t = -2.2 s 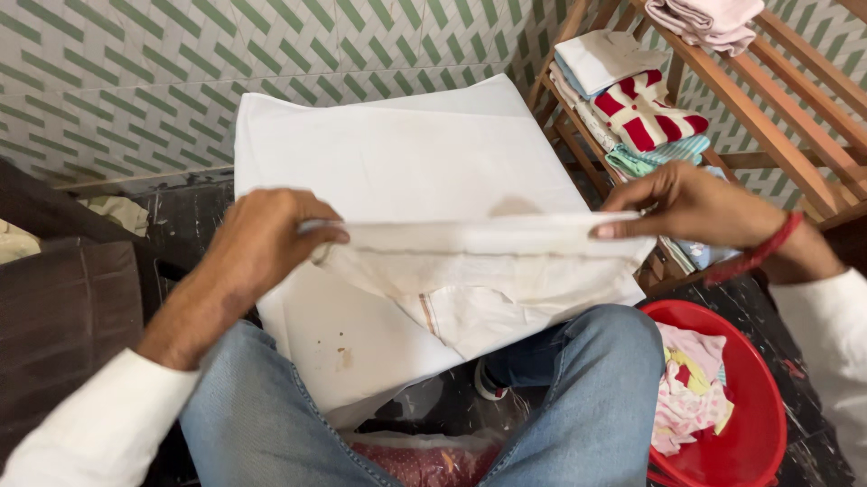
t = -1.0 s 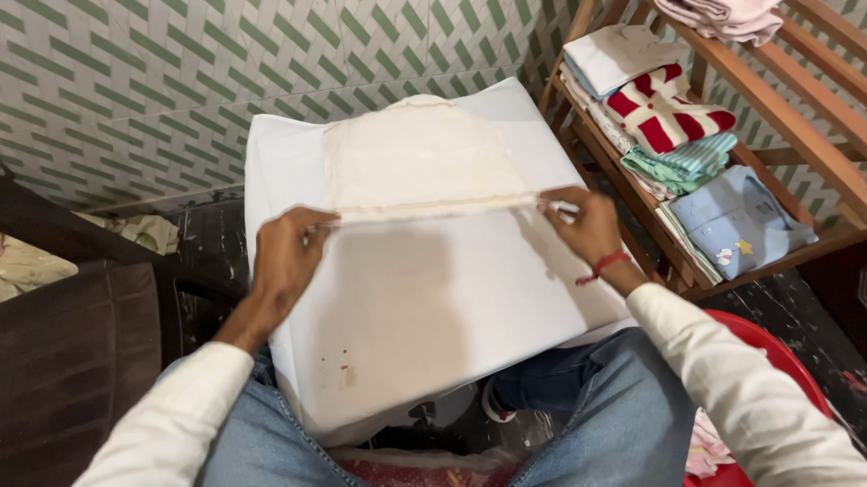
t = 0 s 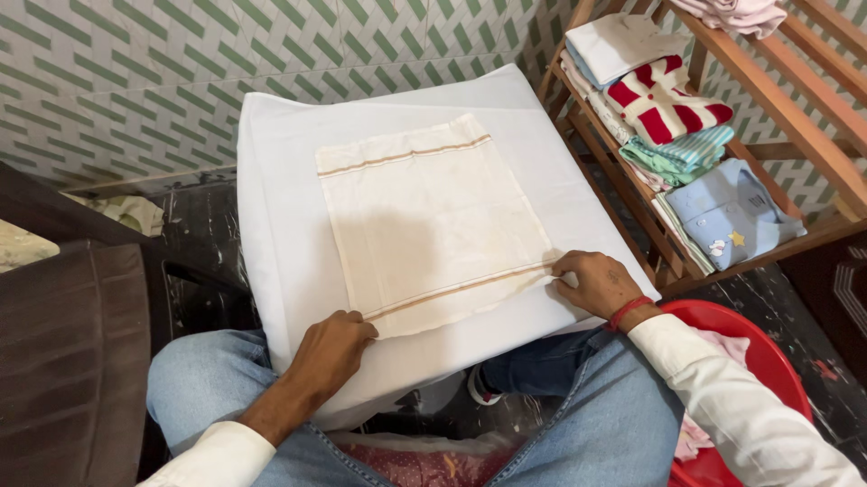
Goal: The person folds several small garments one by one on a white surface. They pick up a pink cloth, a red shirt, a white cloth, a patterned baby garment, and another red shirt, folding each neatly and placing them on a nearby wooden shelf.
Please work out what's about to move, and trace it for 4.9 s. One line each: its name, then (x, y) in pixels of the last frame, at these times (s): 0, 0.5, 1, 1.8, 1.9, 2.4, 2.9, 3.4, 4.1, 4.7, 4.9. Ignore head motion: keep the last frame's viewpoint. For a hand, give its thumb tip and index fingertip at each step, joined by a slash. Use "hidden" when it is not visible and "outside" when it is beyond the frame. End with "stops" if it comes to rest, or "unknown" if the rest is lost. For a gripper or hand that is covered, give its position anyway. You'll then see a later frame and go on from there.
left hand: (366, 340)/(370, 341) (355, 350)/(362, 351) (394, 293)/(384, 275) (411, 230)/(370, 189) (411, 230)/(370, 189) unknown
right hand: (557, 284)/(557, 275) (556, 294)/(561, 285) (547, 250)/(540, 236) (479, 161)/(482, 140) (480, 161)/(480, 134) (485, 162)/(497, 147) (480, 168)/(474, 144) (467, 165)/(477, 136) (403, 164)/(404, 135) (446, 147)/(456, 118) (404, 196)/(407, 164)

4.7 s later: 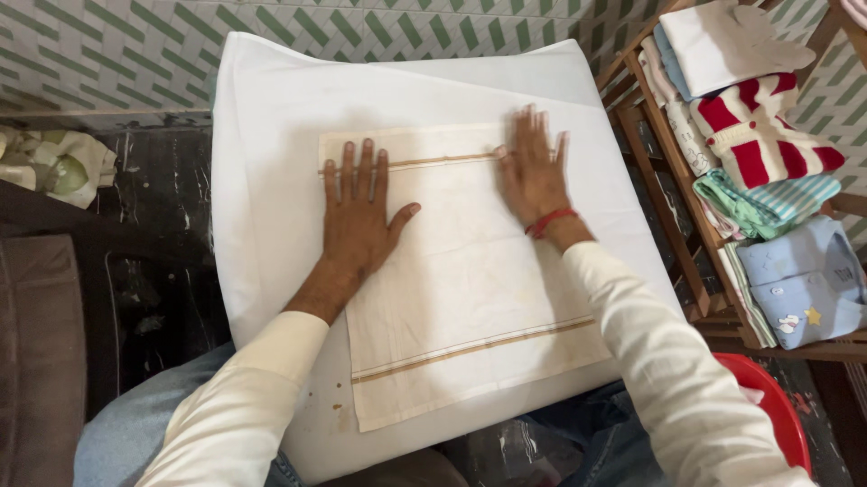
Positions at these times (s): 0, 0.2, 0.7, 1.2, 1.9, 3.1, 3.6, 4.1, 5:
white cloth with tan stripes: (459, 262) (459, 262) (459, 262) (459, 262) (459, 262) (459, 262) (464, 263) (465, 307) (451, 227)
left hand: (415, 207)/(378, 153) (432, 230)/(411, 180) (431, 239)/(406, 186) (445, 300)/(426, 246) (449, 322)/(429, 268) (403, 435)/(383, 409) (381, 412)/(381, 405) (374, 465)/(408, 437) (346, 187)/(346, 176)
right hand: (496, 153)/(514, 113) (433, 215)/(441, 169) (532, 202)/(553, 163) (473, 280)/(485, 231) (557, 294)/(584, 248) (615, 366)/(619, 349) (623, 372)/(619, 360) (657, 394)/(651, 381) (550, 159)/(559, 155)

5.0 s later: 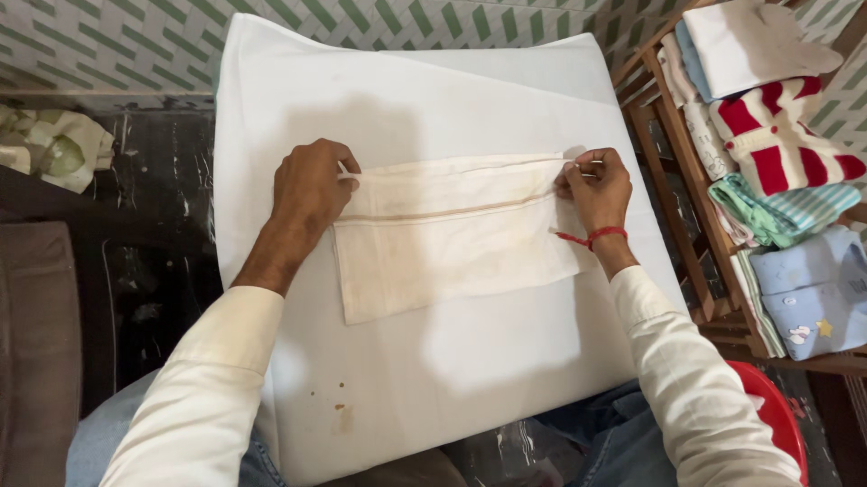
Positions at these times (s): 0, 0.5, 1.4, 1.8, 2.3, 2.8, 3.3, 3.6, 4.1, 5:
white cloth with tan stripes: (461, 233) (457, 225) (460, 220) (460, 220) (460, 220) (460, 220) (460, 220) (460, 220) (457, 221) (409, 226)
left hand: (351, 185)/(351, 174) (339, 174)/(337, 169) (341, 176)/(337, 159) (452, 234)/(424, 181) (433, 226)/(396, 172) (458, 249)/(428, 194) (453, 255)/(421, 200) (453, 255)/(421, 200) (452, 237)/(426, 190) (368, 154)/(351, 184)
right hand: (569, 165)/(579, 161) (565, 170)/(561, 155) (533, 179)/(555, 140) (452, 231)/(457, 179) (529, 180)/(546, 141) (458, 234)/(465, 185) (526, 219)/(550, 180) (567, 206)/(596, 174) (564, 253)/(602, 245) (390, 289)/(380, 276)

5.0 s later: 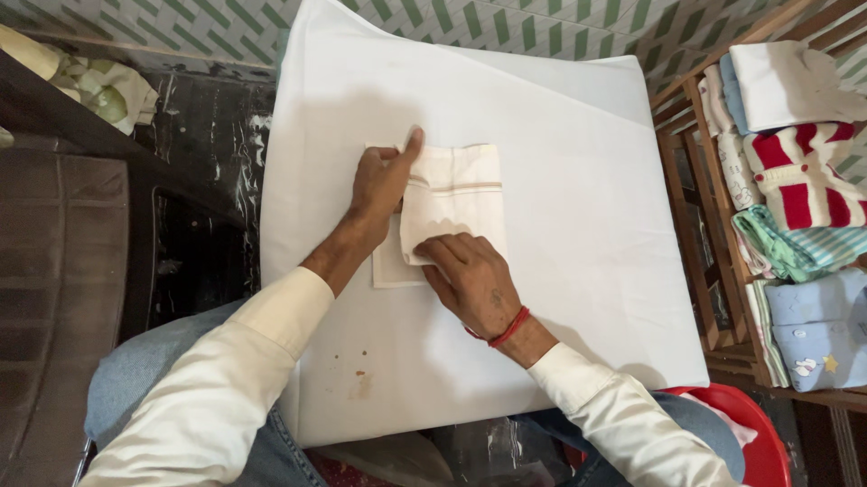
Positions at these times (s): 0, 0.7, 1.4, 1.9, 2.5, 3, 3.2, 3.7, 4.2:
white cloth with tan stripes: (450, 211) (436, 214) (434, 214) (439, 212) (498, 232) (498, 257) stops
left hand: (417, 140)/(393, 167) (371, 174)/(385, 136) (378, 176)/(397, 154) (413, 299)/(417, 275) (474, 295)/(493, 285) (505, 284)/(489, 209) (488, 283)/(470, 205) (495, 288)/(469, 205) (484, 281)/(478, 223)
right hand: (427, 266)/(420, 252) (427, 279)/(418, 268) (448, 257)/(445, 247) (484, 253)/(503, 249) (554, 272)/(566, 272) (498, 235)/(518, 175) (466, 256)/(480, 200) (512, 227)/(542, 185) (472, 271)/(487, 215)

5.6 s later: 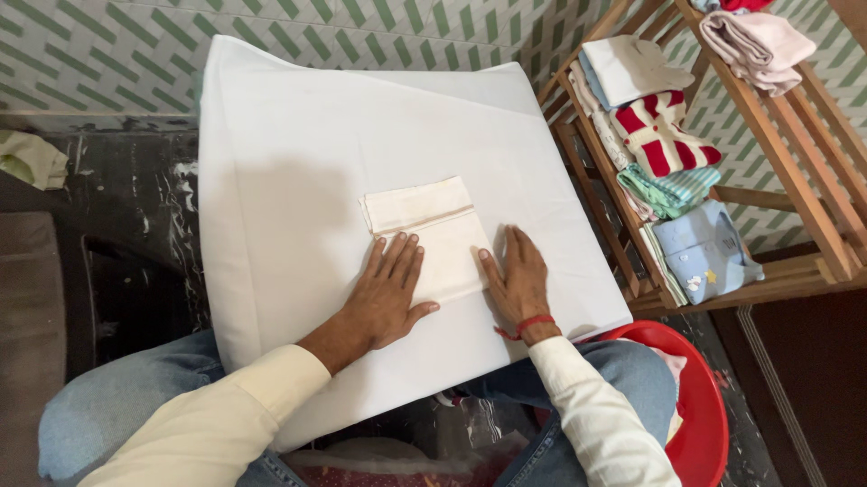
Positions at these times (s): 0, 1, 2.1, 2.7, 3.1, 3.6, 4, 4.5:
white cloth with tan stripes: (431, 243) (411, 242) (409, 250) stops
left hand: (436, 303)/(418, 249) (397, 205)/(378, 193) (384, 218)/(386, 193) (410, 243)/(416, 205) (414, 237)/(418, 199) (415, 238)/(420, 201) (423, 241)/(423, 202) (415, 276)/(432, 250)
right hand: (481, 248)/(511, 223) (417, 308)/(409, 290) (428, 319)/(421, 310) (394, 319)/(401, 263) (403, 345)/(409, 279) (401, 356)/(407, 278) (438, 302)/(440, 266) (440, 291)/(456, 290)

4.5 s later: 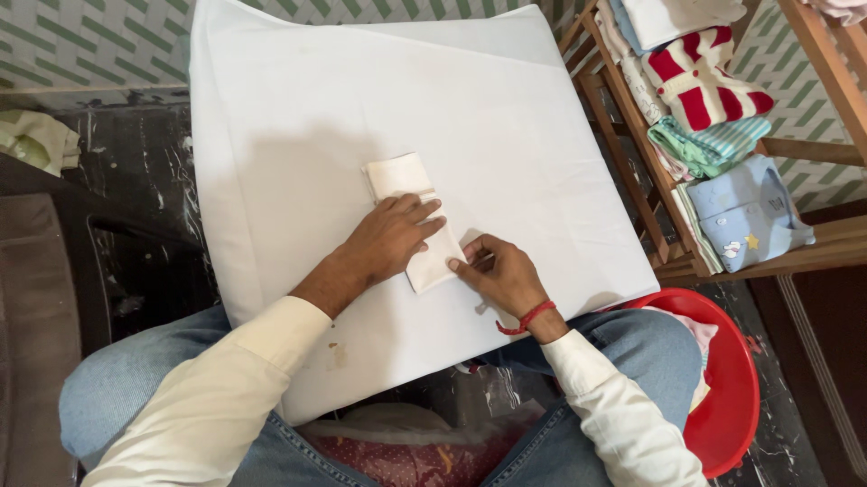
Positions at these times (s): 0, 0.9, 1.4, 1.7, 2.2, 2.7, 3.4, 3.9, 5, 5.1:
white cloth with tan stripes: (417, 223) (450, 265) (441, 232) (438, 231) (432, 223) (433, 222) (447, 219) (495, 213) outside outside
left hand: (424, 250)/(442, 222) (440, 293)/(464, 267) (445, 226)/(436, 215) (425, 226)/(426, 202) (414, 214)/(417, 196) (414, 214)/(413, 193) (438, 216)/(426, 201) (474, 173)/(478, 180) (466, 178)/(472, 211) (468, 178)/(473, 212)
right hand: (450, 265)/(468, 264) (495, 305)/(484, 293) (465, 226)/(464, 209) (455, 242)/(460, 221) (439, 257)/(433, 233) (406, 304)/(415, 236) (423, 271)/(456, 209) (490, 229)/(495, 196) outside outside

